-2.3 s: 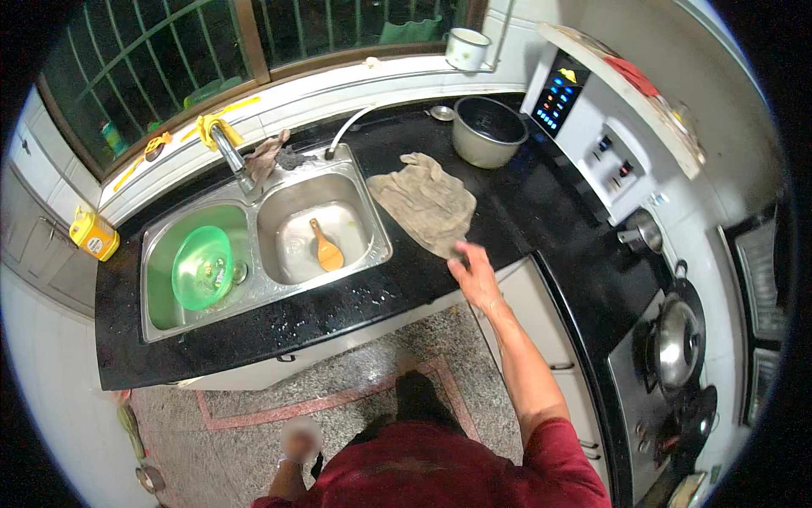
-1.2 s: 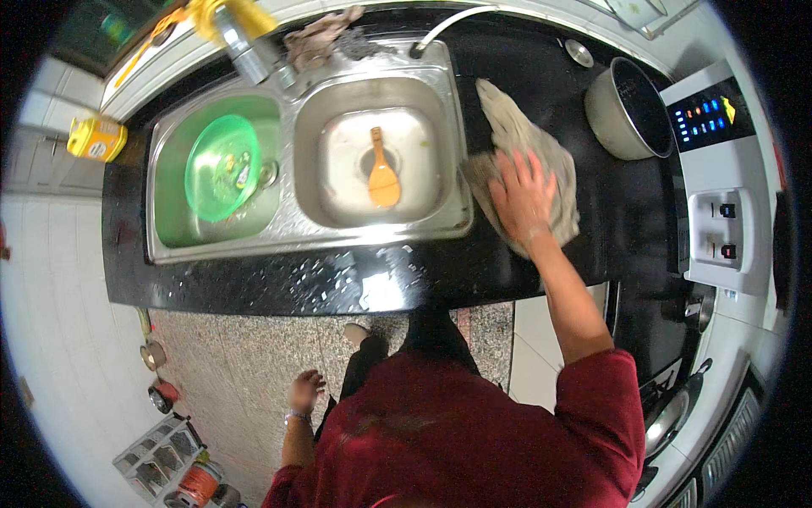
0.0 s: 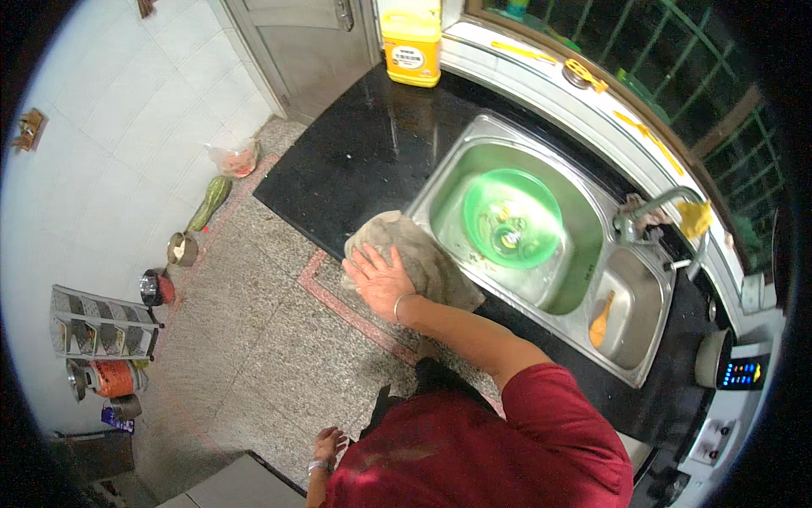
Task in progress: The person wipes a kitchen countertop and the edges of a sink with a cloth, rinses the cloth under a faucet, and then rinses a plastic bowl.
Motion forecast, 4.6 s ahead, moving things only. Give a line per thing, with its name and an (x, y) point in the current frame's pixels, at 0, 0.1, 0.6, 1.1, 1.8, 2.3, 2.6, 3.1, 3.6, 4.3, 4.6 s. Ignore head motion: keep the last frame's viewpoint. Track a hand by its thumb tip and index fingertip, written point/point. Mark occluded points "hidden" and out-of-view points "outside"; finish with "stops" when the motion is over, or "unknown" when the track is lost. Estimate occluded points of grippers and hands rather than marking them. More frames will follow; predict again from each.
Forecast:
grey-beige cleaning cloth: (409, 260) (385, 247) (319, 190) (394, 133) (359, 183) (418, 122) (478, 105) (556, 153) (606, 194) (483, 142) (482, 173)
left hand: (338, 431)/(337, 427) (332, 425)/(331, 422) (297, 398)/(301, 396) (270, 365)/(273, 364) (275, 353)/(279, 352) (283, 353)/(281, 348) (294, 360)/(287, 354) (304, 344)/(304, 345) (300, 346)/(301, 347) (287, 367)/(288, 363) (273, 348)/(276, 343)
right hand: (365, 283)/(348, 261) (347, 277)/(328, 260) (279, 211)/(271, 196) (380, 130)/(386, 116) (320, 219)/(317, 196) (403, 150)/(409, 138) (456, 108)/(463, 103) (548, 153)/(555, 147) (592, 186)/(600, 197) (475, 146)/(486, 150) (500, 135)/(502, 145)

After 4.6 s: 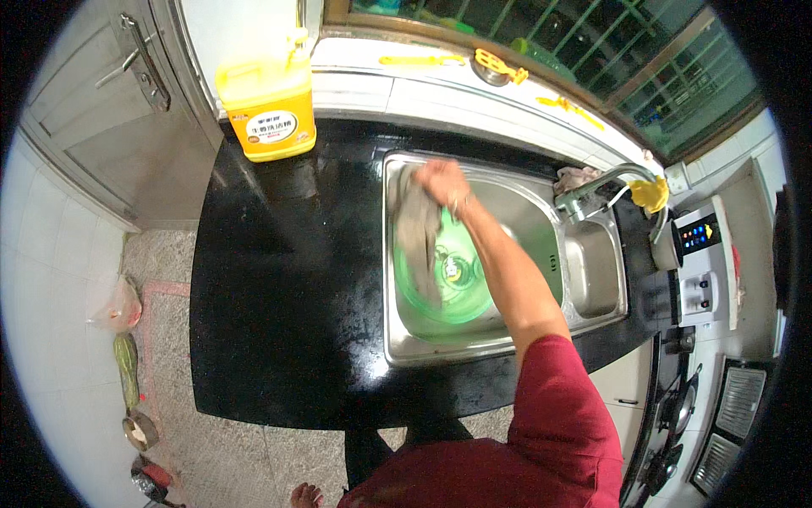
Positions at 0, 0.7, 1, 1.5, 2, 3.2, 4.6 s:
grey-beige cleaning cloth: (417, 235) (384, 298) (401, 354) (360, 322) (270, 239) (360, 153) (532, 189)
left hand: (313, 493)/(308, 485) (315, 480)/(316, 476) (321, 476)/(320, 472) (329, 492)/(327, 487) (327, 481)/(326, 477) (313, 500)/(315, 503) (340, 471)/(340, 470)
right hand: (417, 177)/(418, 185) (386, 282)/(400, 269) (397, 352)/(397, 334) (375, 350)/(348, 314) (244, 280)/(226, 256) (337, 162)/(343, 137) (534, 171)/(545, 163)

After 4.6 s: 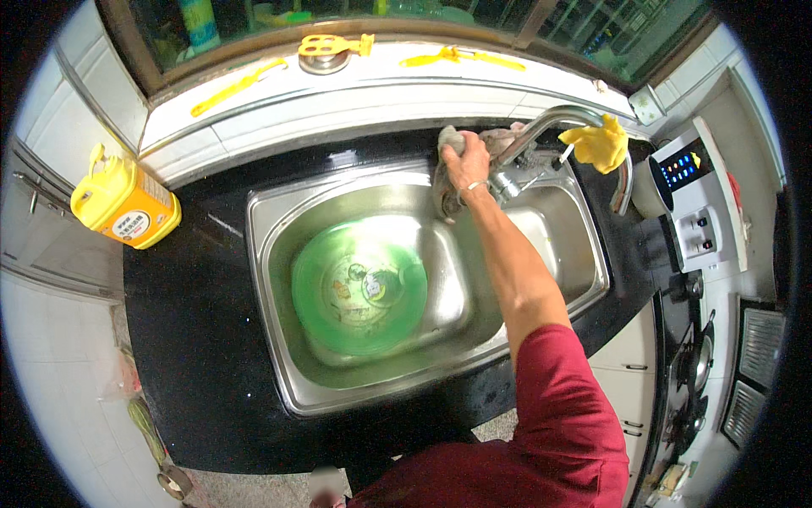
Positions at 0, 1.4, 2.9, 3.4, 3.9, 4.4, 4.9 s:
grey-beige cleaning cloth: (449, 171) (467, 200) (517, 332) (516, 326) (526, 319) (540, 295) (526, 307)
orange rice paddle: (530, 273) (530, 273) (511, 281) (540, 247) (604, 204) (611, 209) (611, 209)
chrome faucet lever: hidden hidden (535, 182) (535, 182) (535, 182) (535, 182) (557, 180)
left hand: (329, 494)/(331, 492) (346, 501)/(343, 499) (521, 350)/(505, 328) (519, 344)/(502, 323) (530, 326)/(512, 312) (544, 285)/(535, 280) (518, 303)/(510, 297)
right hand: (446, 149)/(460, 134) (465, 216)/(472, 198) (506, 267)/(497, 258) (540, 252)/(530, 239) (598, 214)/(605, 195) (539, 270)/(522, 264) (518, 194)/(513, 177)

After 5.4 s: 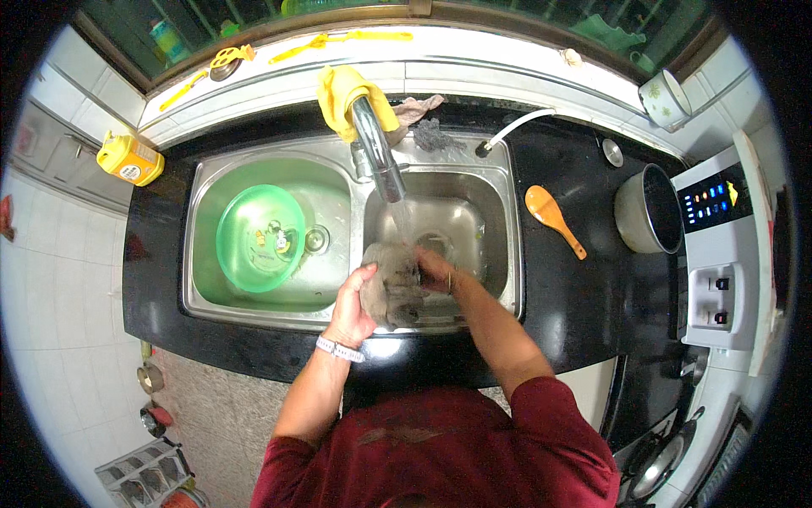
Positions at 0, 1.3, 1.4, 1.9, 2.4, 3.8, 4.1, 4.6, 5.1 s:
grey-beige cleaning cloth: (392, 284) (407, 264) (403, 271) (396, 262) (395, 260) (376, 267) (391, 267) (390, 256) (394, 272)
left hand: (369, 266)/(393, 260) (363, 245)/(401, 251) (366, 247)/(403, 252) (373, 240)/(377, 239) (368, 253)/(379, 242) (367, 256)/(390, 256) (366, 235)/(384, 234) (371, 252)/(391, 252) (360, 260)/(363, 257)
right hand: (405, 233)/(391, 241) (372, 291)/(379, 286) (370, 288)/(375, 286) (432, 229)/(419, 238) (400, 241)/(405, 238) (364, 269)/(375, 261) (405, 240)/(413, 241) (372, 259)/(377, 260) (421, 238)/(425, 232)

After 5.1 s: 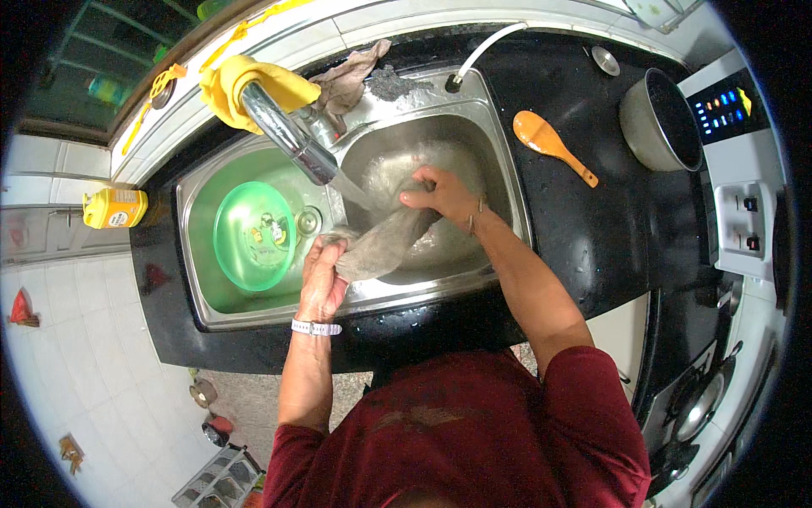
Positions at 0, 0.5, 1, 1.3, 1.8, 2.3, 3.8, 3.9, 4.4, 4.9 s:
grey-beige cleaning cloth: (383, 241) (367, 244) (365, 240) (356, 229) (367, 246) (385, 233) (362, 245) (356, 232) (362, 241) (396, 229)
left hand: (343, 238)/(348, 233) (354, 254)/(364, 216) (332, 226)/(356, 218) (335, 228)/(364, 220) (340, 215)/(354, 212) (361, 218)/(374, 215) (311, 217)/(343, 202) (293, 212)/(331, 194) (328, 215)/(356, 213) (349, 207)/(371, 200)
right hand: (403, 198)/(410, 189) (404, 192)/(392, 205) (371, 235)/(374, 206) (338, 237)/(353, 226) (369, 235)/(374, 231) (383, 188)/(395, 187) (383, 198)/(364, 215) (392, 200)/(360, 219) (349, 270)/(350, 248) (402, 192)/(409, 194)

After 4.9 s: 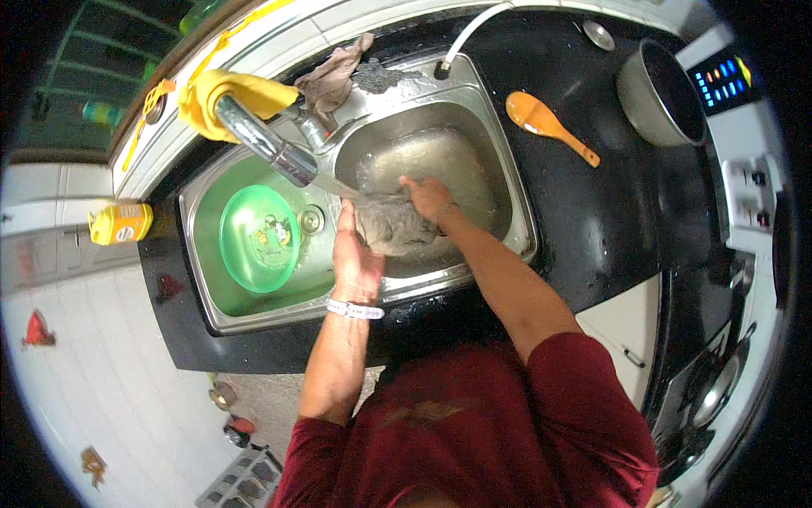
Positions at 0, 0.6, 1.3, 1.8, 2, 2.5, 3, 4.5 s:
grey-beige cleaning cloth: (395, 224) (399, 235) (406, 251) (402, 220) (377, 225) (348, 224) (399, 233) (385, 224)
left hand: (344, 206)/(366, 197) (357, 213)/(378, 211) (339, 216)/(372, 203) (340, 212)/(357, 202) (321, 232)/(319, 236) (334, 247)/(362, 242) (361, 225)/(395, 213) (396, 236)/(408, 221)
right hand: (399, 186)/(407, 188) (335, 238)/(342, 223) (327, 289)/(341, 280) (390, 176)/(403, 172) (403, 195)/(414, 183) (348, 225)/(358, 210) (391, 211)/(396, 193) (363, 185)/(359, 180)

